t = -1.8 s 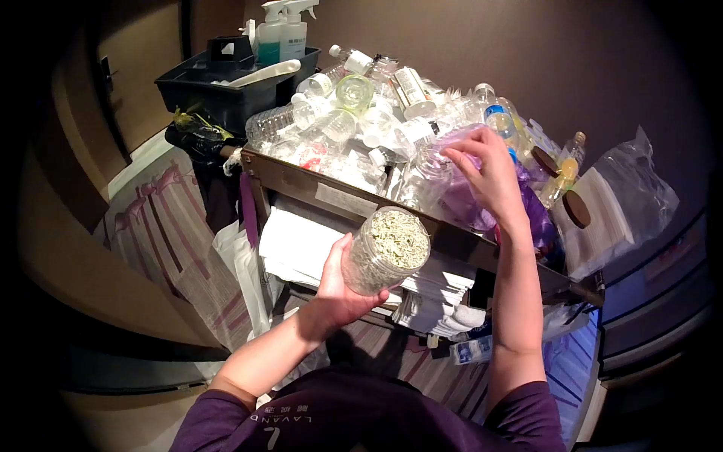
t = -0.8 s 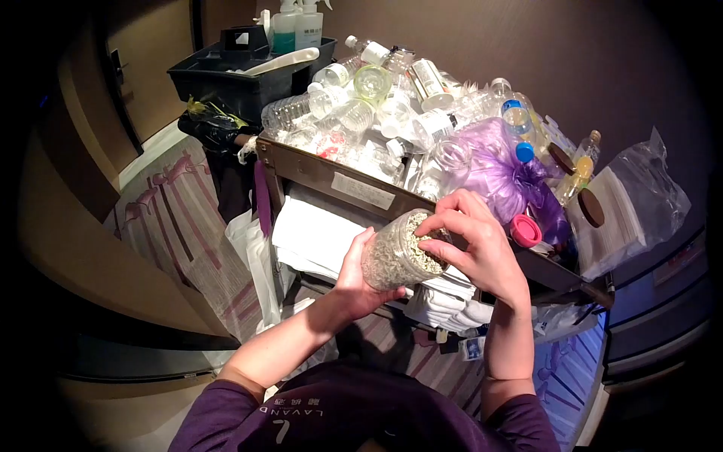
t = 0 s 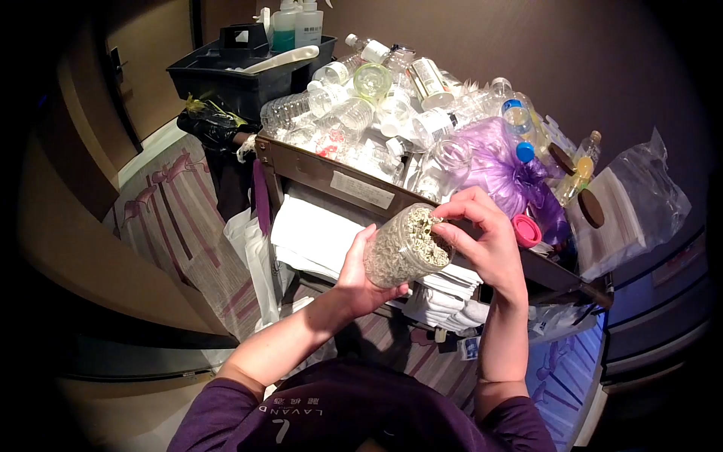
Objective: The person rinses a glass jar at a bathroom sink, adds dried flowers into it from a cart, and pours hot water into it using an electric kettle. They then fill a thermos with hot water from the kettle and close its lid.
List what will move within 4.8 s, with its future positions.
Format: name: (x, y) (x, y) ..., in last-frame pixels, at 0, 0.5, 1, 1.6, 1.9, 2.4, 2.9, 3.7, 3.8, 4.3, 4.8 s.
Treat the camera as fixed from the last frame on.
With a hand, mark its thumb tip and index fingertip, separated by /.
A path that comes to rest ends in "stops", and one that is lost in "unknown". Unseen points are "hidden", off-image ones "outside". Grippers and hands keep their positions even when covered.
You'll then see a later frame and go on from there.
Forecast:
clear plastic container of dried flowers: (407, 246) (414, 243) (404, 249) (395, 267) (397, 274) (409, 269) (405, 271) (413, 260) (410, 264) (389, 273) (391, 280)
left hand: (369, 222)/(404, 235) (375, 223)/(409, 233) (376, 237)/(404, 234) (361, 242)/(396, 252) (373, 245)/(403, 260) (380, 241)/(412, 253) (380, 244)/(412, 255) (383, 236)/(419, 244) (378, 236)/(417, 245) (353, 241)/(395, 253) (351, 258)/(386, 272)
right hand: (437, 231)/(438, 215) (458, 206)/(458, 193) (465, 147)/(468, 139) (429, 284)/(426, 255) (432, 269)/(431, 247) (443, 255)/(447, 240) (436, 265)/(437, 249) (489, 162)/(490, 155) (478, 140)/(478, 135) (479, 200)/(468, 199) (428, 262)/(416, 227)

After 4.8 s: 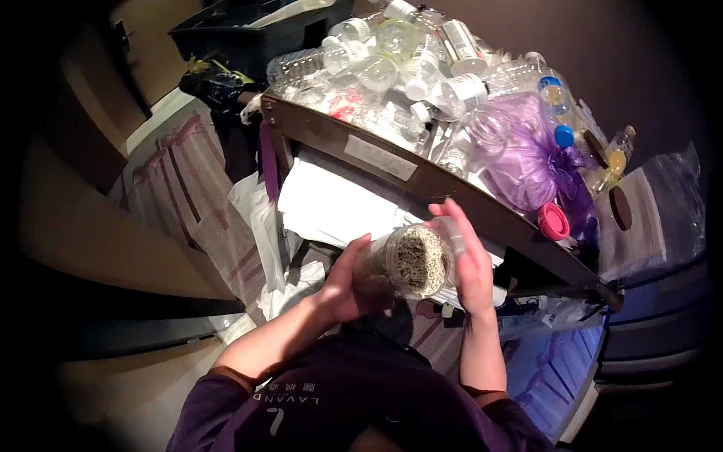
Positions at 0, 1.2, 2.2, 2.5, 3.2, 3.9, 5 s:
clear plastic container of dried flowers: (407, 262) (279, 250) (225, 180) hidden hidden hidden hidden
glass jar: (477, 141) (477, 141) (477, 141) (477, 141) (477, 141) (384, 260) outside
clear plastic lid: (447, 240) (295, 237) hidden hidden hidden hidden hidden
left hand: (364, 235)/(402, 252) (265, 250)/(262, 226) (221, 196)/(221, 199) (223, 215)/(219, 216) (483, 179)/(456, 100) (410, 285)/(358, 225) outside
right hand: (453, 251)/(441, 207) (290, 248)/(296, 216) (226, 190)/(223, 162) (233, 197)/(230, 163) (495, 252)/(485, 252) (456, 312)/(422, 231) outside

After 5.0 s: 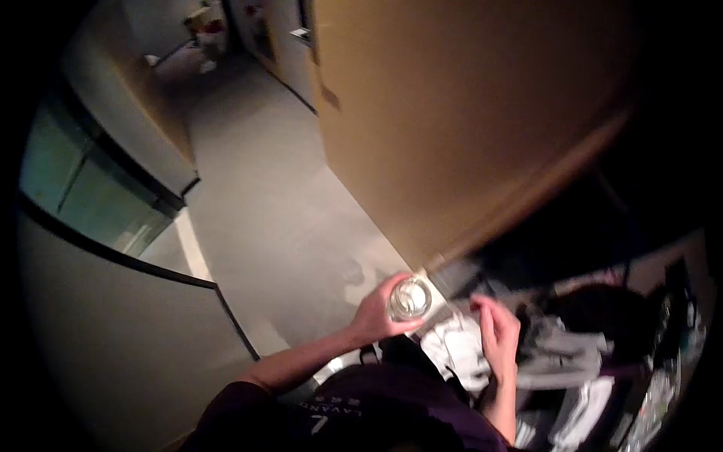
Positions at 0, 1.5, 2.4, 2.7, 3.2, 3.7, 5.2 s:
glass jar: (409, 298) (224, 105) (194, 69) (186, 68) (171, 59) (163, 55) (168, 37)
left hand: (420, 322)/(408, 276) (228, 102)/(219, 102) (199, 67)/(193, 67) (189, 67)/(182, 68) (173, 57)/(169, 59) (165, 53)/(161, 54) (169, 36)/(168, 36)
right hand: (483, 308)/(476, 299) (242, 83)/(241, 83) (228, 62)/(227, 59) (198, 53)/(195, 51) (194, 57)/(193, 57) (176, 50)/(176, 50) (183, 23)/(185, 22)

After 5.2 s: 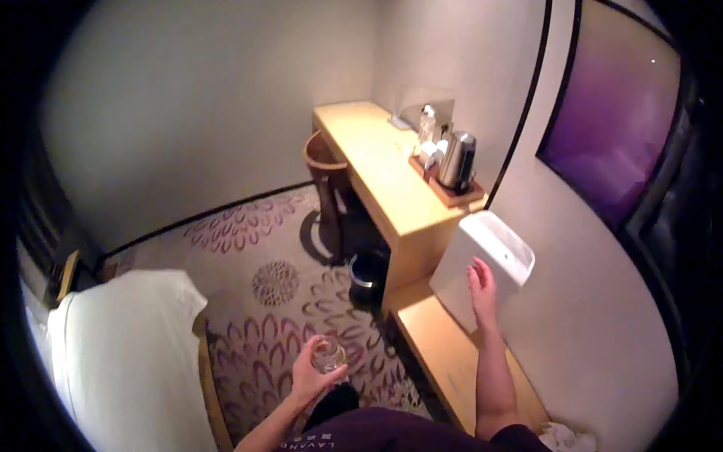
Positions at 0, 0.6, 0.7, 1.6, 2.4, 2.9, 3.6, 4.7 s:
glass jar: (328, 356) (353, 190) (360, 172) (399, 147) (390, 146) stops
steel electric kettle: (456, 162) (456, 162) (456, 162) (432, 145) (403, 133) (401, 129) (401, 129) (395, 125)
left hand: (346, 369)/(319, 337) (361, 203)/(352, 182) (367, 184)/(359, 167) (400, 156)/(402, 145) (372, 145)/(371, 135) stops
right hand: (472, 271)/(474, 260) (465, 164)/(481, 166) (465, 159)/(475, 163) (447, 144)/(452, 144) (410, 132)/(416, 132) (408, 127)/(415, 127) (408, 126)/(416, 127) (402, 122)/(411, 122)

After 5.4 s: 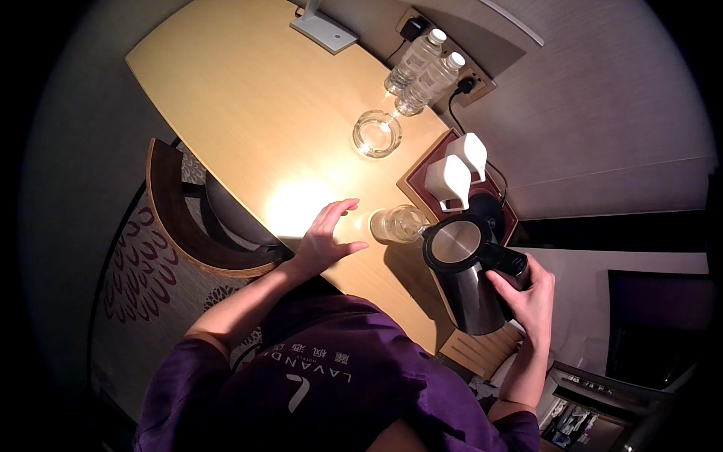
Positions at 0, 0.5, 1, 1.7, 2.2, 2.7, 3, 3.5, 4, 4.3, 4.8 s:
glass jar: (396, 224) (396, 224) (396, 224) (396, 224) (396, 224) (396, 224) (400, 221) (410, 235) (536, 436) outside outside
steel electric kettle: (468, 271) (468, 270) (469, 267) (470, 268) (470, 269) (461, 268) (458, 277) (470, 312) (470, 372) (470, 372) hidden
left hand: (366, 246)/(355, 203) (379, 251)/(376, 206) (394, 249)/(393, 204) (399, 244)/(400, 200) (400, 243)/(401, 199) (401, 243)/(401, 198) (398, 243)/(403, 197) (409, 262)/(412, 214) (535, 446)/(554, 419) outside/(546, 442) outside/(541, 451)

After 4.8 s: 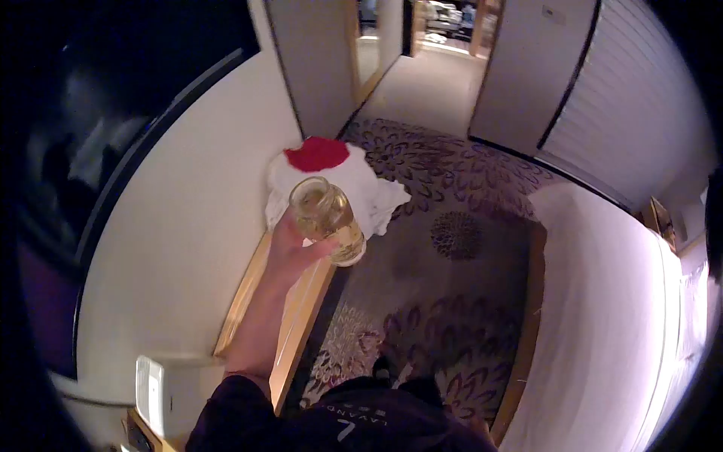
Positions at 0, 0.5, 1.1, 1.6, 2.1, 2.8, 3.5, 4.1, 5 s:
glass jar: (328, 221) (417, 90) (423, 49) (434, 31) (431, 23) (437, 9) (441, 8) (446, 6) outside
left hand: (336, 241)/(321, 196) (424, 94)/(415, 83) (428, 52)/(419, 47) (438, 33)/(431, 29) (433, 24)/(429, 21) (439, 11)/(436, 8) (442, 7)/(442, 6) (447, 5)/(446, 4) outside
right hand: (469, 413)/(468, 416) (495, 285)/(495, 288) (457, 133)/(457, 135) (460, 63)/(460, 65) (453, 56)/(453, 58) (442, 15)/(442, 13) (441, 11)/(443, 10) (445, 7)/(447, 8) outside

